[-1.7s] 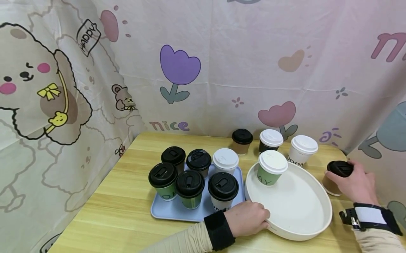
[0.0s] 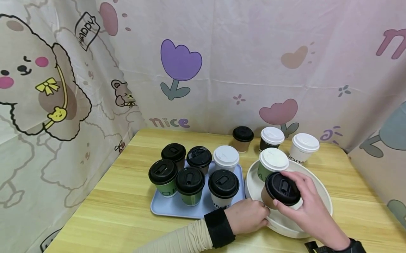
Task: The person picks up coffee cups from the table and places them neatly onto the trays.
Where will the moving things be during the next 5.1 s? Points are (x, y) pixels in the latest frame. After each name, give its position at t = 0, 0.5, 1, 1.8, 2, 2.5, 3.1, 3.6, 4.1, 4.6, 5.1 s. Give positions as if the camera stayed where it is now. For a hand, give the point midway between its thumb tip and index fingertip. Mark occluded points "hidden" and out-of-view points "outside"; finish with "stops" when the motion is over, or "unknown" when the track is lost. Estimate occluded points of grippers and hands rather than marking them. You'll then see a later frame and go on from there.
brown cup with black lid: (279, 191) (273, 190) (270, 188) (268, 180) stops
white cup with white lid: (303, 148) (303, 148) (303, 148) (303, 148) (303, 148) (303, 148) (302, 147) (303, 149) (308, 154) (325, 152) (324, 154)
left hand: (263, 225) (263, 225) (263, 225) (277, 233) (274, 233) (254, 212) (254, 212) (256, 213) stops
right hand: (275, 189) (270, 189) (266, 187) (290, 179) (299, 175) (329, 157) (302, 142) (299, 146) (305, 152) (326, 147) (326, 149)

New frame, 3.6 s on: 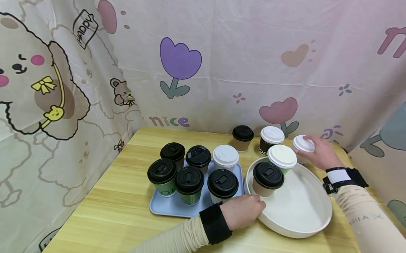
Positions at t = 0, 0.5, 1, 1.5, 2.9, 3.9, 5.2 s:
white cup with white lid: (303, 148) (308, 153) (324, 152) (323, 154) (312, 174) (311, 176) (305, 179)
right hand: (299, 145) (304, 151) (326, 147) (326, 149) (313, 169) (312, 168) (298, 133)

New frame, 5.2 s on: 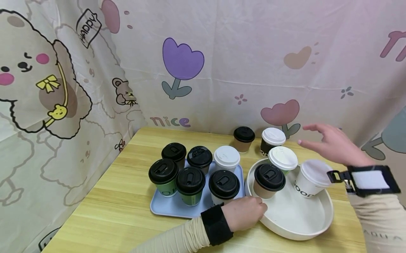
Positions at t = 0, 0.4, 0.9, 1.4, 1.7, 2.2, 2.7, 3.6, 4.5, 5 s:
black cup with white lid: (272, 141) (272, 141) (272, 141) (269, 141) (269, 141) (268, 141) (267, 142) (266, 134) (290, 119) (308, 130)
right hand: (299, 135) (279, 129) (272, 133) (274, 136) (275, 136) (269, 135) (267, 136) (264, 126) (289, 114) (311, 126)

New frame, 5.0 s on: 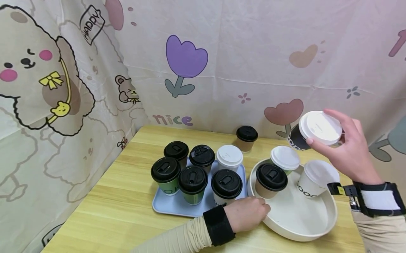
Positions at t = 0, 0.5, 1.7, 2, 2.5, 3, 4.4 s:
black cup with white lid: (314, 131) (335, 153) (344, 195) (339, 201) (334, 200) (330, 200) (327, 202)
right hand: (317, 127) (340, 149) (351, 192) (342, 197) (337, 198) (332, 198) (332, 199)

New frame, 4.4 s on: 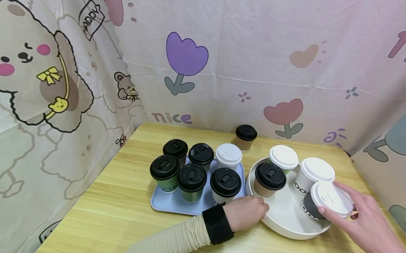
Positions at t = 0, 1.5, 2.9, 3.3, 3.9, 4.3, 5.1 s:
black cup with white lid: (325, 201) (325, 203) (313, 205) stops
right hand: (330, 198) (329, 198) (301, 157) (273, 137) (249, 131) (241, 130) (239, 139)

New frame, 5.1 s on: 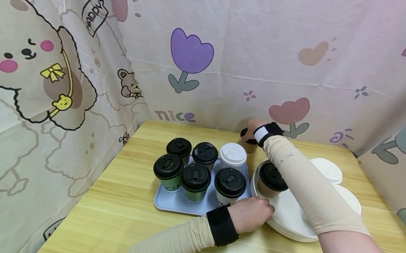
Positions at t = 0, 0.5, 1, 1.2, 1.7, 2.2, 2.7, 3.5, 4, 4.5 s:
brown cup with black lid: (249, 139) (247, 131) (277, 124) (306, 136) (323, 188) (313, 198) (301, 198) (291, 202) stops
left hand: (267, 218) (265, 218) (264, 217) (263, 217) (263, 217) (260, 212) stops
right hand: (244, 138) (241, 124) (275, 120) (306, 135) (324, 190) (312, 201) (298, 201) (286, 203) stops

